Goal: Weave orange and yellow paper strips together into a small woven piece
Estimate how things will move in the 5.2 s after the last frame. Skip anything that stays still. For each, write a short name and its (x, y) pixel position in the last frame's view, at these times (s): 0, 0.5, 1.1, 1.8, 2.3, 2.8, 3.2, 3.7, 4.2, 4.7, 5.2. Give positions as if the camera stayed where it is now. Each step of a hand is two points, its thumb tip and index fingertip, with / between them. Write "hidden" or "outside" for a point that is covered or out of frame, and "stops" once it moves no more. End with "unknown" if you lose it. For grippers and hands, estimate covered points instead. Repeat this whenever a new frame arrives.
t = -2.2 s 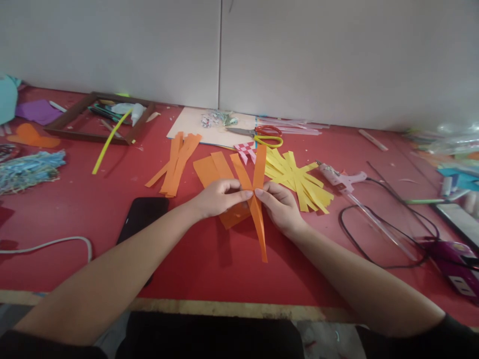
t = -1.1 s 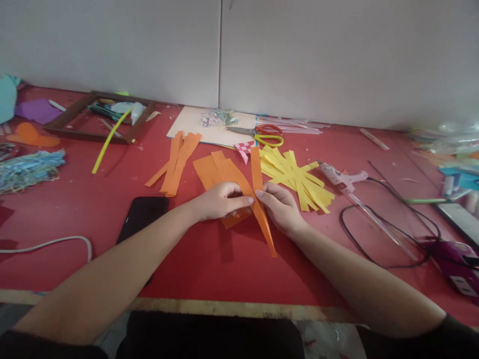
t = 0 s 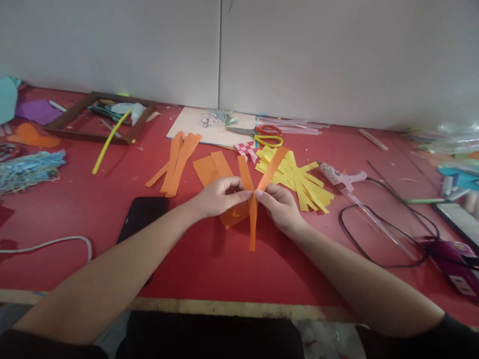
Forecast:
left hand: (256, 193)/(245, 198) (255, 198)/(248, 201) (255, 192)/(237, 200) (255, 196)/(245, 202) (255, 195)/(246, 203) (258, 200)/(254, 211) (255, 199)/(248, 207) (254, 197)/(246, 203) (257, 195)/(245, 207) (254, 201)/(250, 203) (255, 198)/(247, 204)
right hand: (255, 191)/(251, 194) (256, 189)/(250, 192) (255, 190)/(254, 197) (257, 187)/(259, 199) (258, 188)/(261, 199) unknown

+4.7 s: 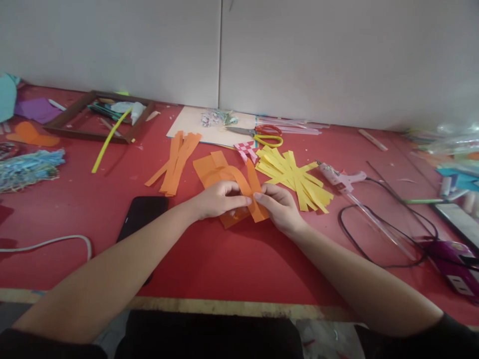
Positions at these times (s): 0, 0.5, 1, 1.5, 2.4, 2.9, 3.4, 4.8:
split orange paper strip: (251, 191) (251, 191) (251, 191) (251, 188) (250, 182) (249, 181) (250, 181) (253, 189)
left hand: (254, 200)/(249, 203) (255, 198)/(246, 203) (254, 188)/(240, 199) (253, 195)/(242, 202) (253, 193)/(244, 202) (252, 190)/(247, 199) (253, 188)/(243, 198) (256, 198)/(251, 211)
right hand: (254, 194)/(259, 203) (257, 190)/(259, 199) (257, 191)/(257, 201) (255, 193)/(257, 203) (258, 190)/(260, 200) (256, 189)/(259, 198) (257, 189)/(259, 197) (257, 187)/(254, 189)

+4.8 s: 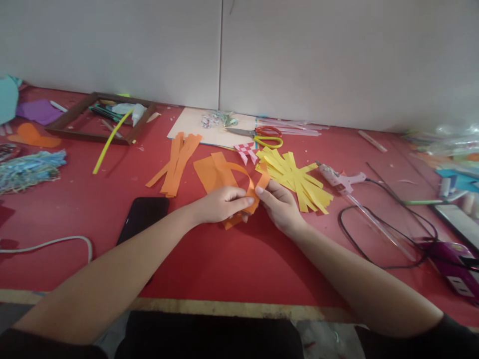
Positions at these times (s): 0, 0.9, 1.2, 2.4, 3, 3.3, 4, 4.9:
split orange paper strip: (253, 190) (263, 185) (265, 187) (183, 154) (184, 152) (184, 154) hidden hidden
wide orange paper strip: (225, 175) (225, 175) (225, 175) (225, 175) (225, 175) (225, 175) (228, 187) (249, 177)
orange paper sheet: (213, 184) (213, 184) (213, 184) (213, 184) (213, 184) (213, 184) (218, 197) (215, 201)
left hand: (257, 199)/(251, 212) (260, 207)/(246, 218) (257, 211)/(251, 226) (180, 148)/(180, 146) (174, 157)/(171, 146) (177, 160)/(168, 154) (218, 174)/(215, 160) (221, 181)/(230, 171)
right hand: (257, 188)/(254, 190) (255, 192)/(263, 180) (266, 180)/(270, 177) (257, 187)/(260, 176) (248, 197)/(246, 188) (248, 197)/(247, 188) (240, 207)/(234, 190) (263, 185)/(266, 171)

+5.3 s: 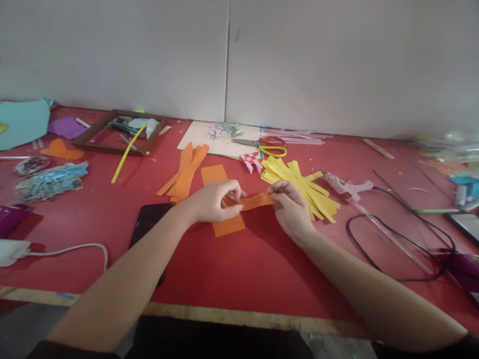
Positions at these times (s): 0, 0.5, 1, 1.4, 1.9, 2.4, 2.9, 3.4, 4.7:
wide orange paper strip: (251, 202) (237, 232) (235, 243) (247, 253) (228, 229) (221, 228) (214, 229) (214, 218) (223, 252)
left hand: (241, 207)/(235, 201) (250, 214)/(248, 201) (254, 224)/(252, 210) (254, 220)/(252, 210) (253, 208)/(245, 206) (251, 206)/(243, 213) (246, 208)/(241, 215) (251, 209)/(243, 214) (252, 219)/(245, 216)
right hand: (271, 194)/(275, 189) (274, 204)/(273, 202) (269, 208)/(267, 207) (275, 214)/(266, 203) (260, 206)/(257, 197) (257, 210)/(255, 202) (252, 224)/(246, 208) (252, 215)/(251, 210) (258, 204)/(261, 202)

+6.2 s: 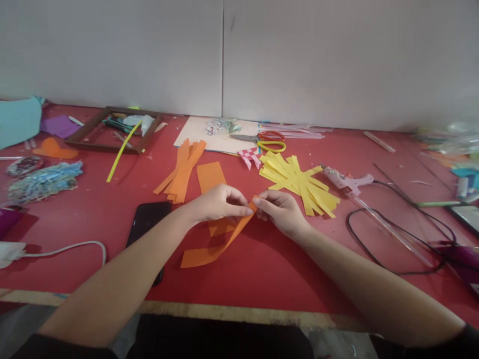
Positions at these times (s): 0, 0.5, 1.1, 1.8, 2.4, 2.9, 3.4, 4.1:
wide orange paper strip: (225, 246) (226, 245) (237, 234) (235, 239) (240, 232) (257, 238) (258, 214) (255, 228)
left hand: (257, 217)/(248, 214) (256, 218)/(248, 215) (254, 207)/(248, 210) (255, 210)/(248, 211) (254, 211)/(246, 211) (251, 199)/(243, 199) (236, 188)/(237, 171) (238, 195)/(241, 184)
right hand: (253, 199)/(257, 207) (254, 199)/(258, 208) (253, 203)/(257, 209) (252, 206)/(259, 211) (262, 193)/(263, 197) (249, 204)/(254, 210) (253, 211)/(255, 196) (248, 210)/(239, 202)

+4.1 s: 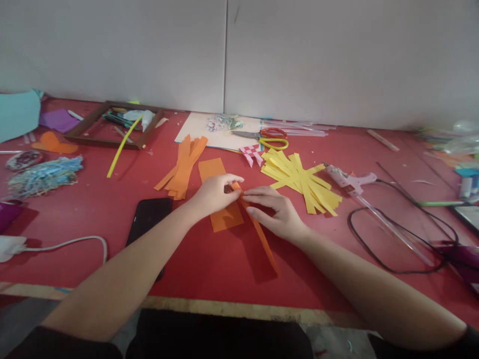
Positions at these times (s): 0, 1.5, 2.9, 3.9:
wide orange paper strip: (256, 225) (255, 231) (254, 245) (266, 232)
left hand: (239, 192)/(242, 181) (239, 191)/(238, 188) (257, 200)/(252, 187) (256, 189)/(251, 186)
right hand: (249, 207)/(240, 199) (249, 209)/(241, 209) (250, 204)/(259, 215) (251, 199)/(255, 211)

